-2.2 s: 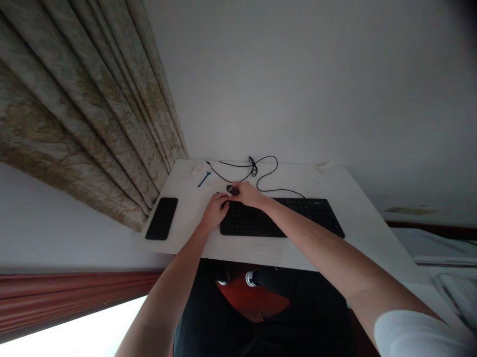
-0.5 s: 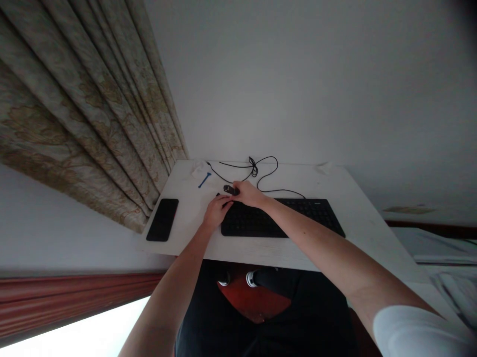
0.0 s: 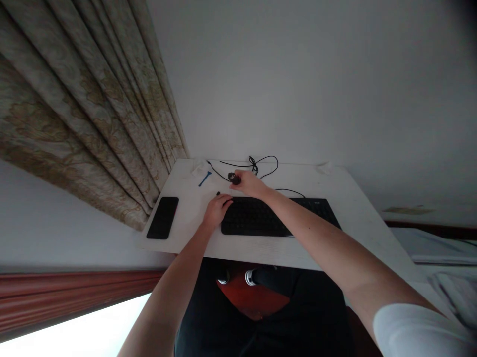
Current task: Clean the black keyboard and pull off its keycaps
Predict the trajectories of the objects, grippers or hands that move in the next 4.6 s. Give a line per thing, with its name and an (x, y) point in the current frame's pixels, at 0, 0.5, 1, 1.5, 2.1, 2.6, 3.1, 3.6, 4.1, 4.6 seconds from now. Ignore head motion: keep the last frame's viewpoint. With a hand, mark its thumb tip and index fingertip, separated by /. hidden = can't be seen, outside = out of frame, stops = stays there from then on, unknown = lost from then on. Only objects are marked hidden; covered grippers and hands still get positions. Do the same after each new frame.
dark gray prying tool: (234, 178) (260, 179) (273, 192) (267, 189) (246, 190) (244, 190) (248, 193) (235, 188) (232, 181) (232, 191)
left hand: (232, 201)/(235, 199) (223, 195)/(226, 194) (224, 194)/(224, 197) (230, 199)/(234, 197) stops
right hand: (230, 189)/(235, 187) (245, 190)/(251, 189) (254, 199)/(261, 194) (251, 198)/(256, 194) (242, 198)/(240, 196) (241, 199)/(240, 196) (243, 200)/(244, 197) (240, 200)/(234, 196) (238, 199)/(235, 194) (240, 199)/(238, 195)

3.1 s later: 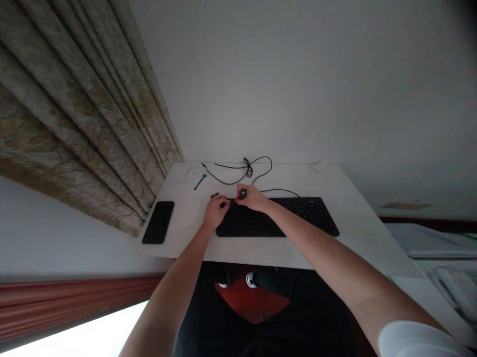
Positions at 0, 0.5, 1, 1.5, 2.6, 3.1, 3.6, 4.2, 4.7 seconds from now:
dark gray prying tool: (242, 194) (229, 191) (226, 184) (227, 193) (236, 189) (233, 191) (233, 188) (226, 183) (256, 186)
left hand: (228, 202)/(231, 204) (226, 202)/(231, 202) (226, 203)/(231, 202) (226, 203)/(231, 201) (227, 203)/(231, 202) (226, 202)/(231, 202) (227, 203)/(232, 202) (229, 203)/(232, 201) (223, 199)/(224, 197)
right hand: (237, 201)/(238, 199) (234, 202)/(228, 198) (232, 201)/(230, 196) (234, 201)/(232, 197) (236, 202)/(232, 196) (233, 201)/(232, 198) (234, 201)/(231, 196) (230, 197)/(227, 192) (243, 199)/(250, 195)

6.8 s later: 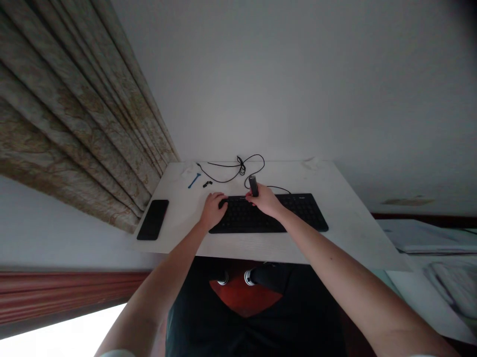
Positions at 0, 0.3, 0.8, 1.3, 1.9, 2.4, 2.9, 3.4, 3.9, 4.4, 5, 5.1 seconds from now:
dark gray prying tool: (253, 186) (245, 186) (244, 181) (245, 182) (248, 179) (248, 180) (239, 182) (237, 180) (232, 178) (238, 175) stops
left hand: (225, 203)/(228, 200) (222, 199)/(226, 196) (222, 192)/(227, 189) (234, 197)/(236, 196) (230, 199)/(233, 198) (221, 198)/(227, 194) (222, 200)/(229, 196) (222, 198)/(227, 194) (233, 179)/(235, 177) (237, 181)/(238, 177) (225, 199)/(230, 198) (226, 198)/(230, 197)
right hand: (246, 199)/(248, 196) (241, 195)/(241, 194) (237, 194)/(241, 190) (234, 195)/(239, 190) (232, 190)/(242, 184) (235, 191)/(241, 186) (235, 192)/(234, 189) (232, 193)/(233, 186) (231, 191)/(237, 178) (229, 189)/(229, 188) stops

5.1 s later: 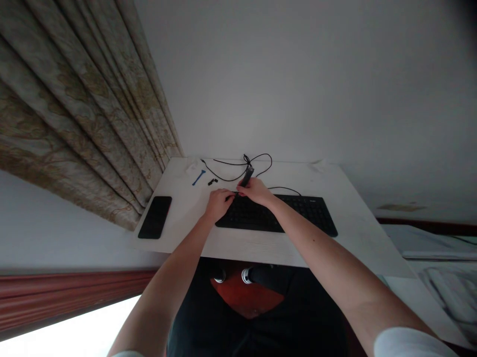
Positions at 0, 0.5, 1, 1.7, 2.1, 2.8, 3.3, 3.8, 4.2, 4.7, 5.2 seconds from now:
dark gray prying tool: (247, 177) (239, 180) (240, 182) (242, 180) (240, 179) (239, 178) (243, 180) (241, 182) (240, 184) (246, 179) (242, 180)

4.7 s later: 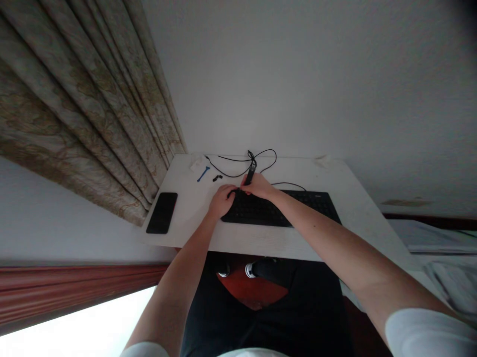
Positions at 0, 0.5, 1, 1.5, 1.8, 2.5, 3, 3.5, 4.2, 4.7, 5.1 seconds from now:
left hand: (233, 193)/(238, 189) (233, 193)/(238, 189) (232, 193)/(238, 190) (228, 194)/(235, 191) (228, 194)/(235, 192) (247, 224)/(240, 198) (235, 193)/(235, 185) stops
right hand: (242, 189)/(242, 189) (242, 190)/(240, 189) (242, 190)/(242, 188) (240, 190)/(241, 188) (240, 189)/(241, 187) (244, 187)/(242, 186) (245, 187)/(245, 187) (244, 188)/(242, 187) (244, 188)/(243, 187) (247, 185)/(248, 182) (242, 187)/(246, 184)

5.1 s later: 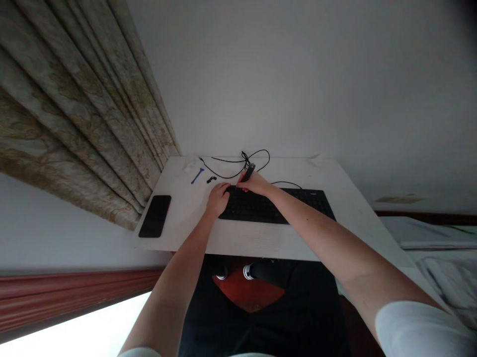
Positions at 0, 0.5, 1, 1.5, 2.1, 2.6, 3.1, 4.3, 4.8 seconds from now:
dark gray prying tool: (248, 174) (257, 175) (255, 176) (256, 177) (254, 178) (250, 181) (258, 179) (241, 175) (249, 175)

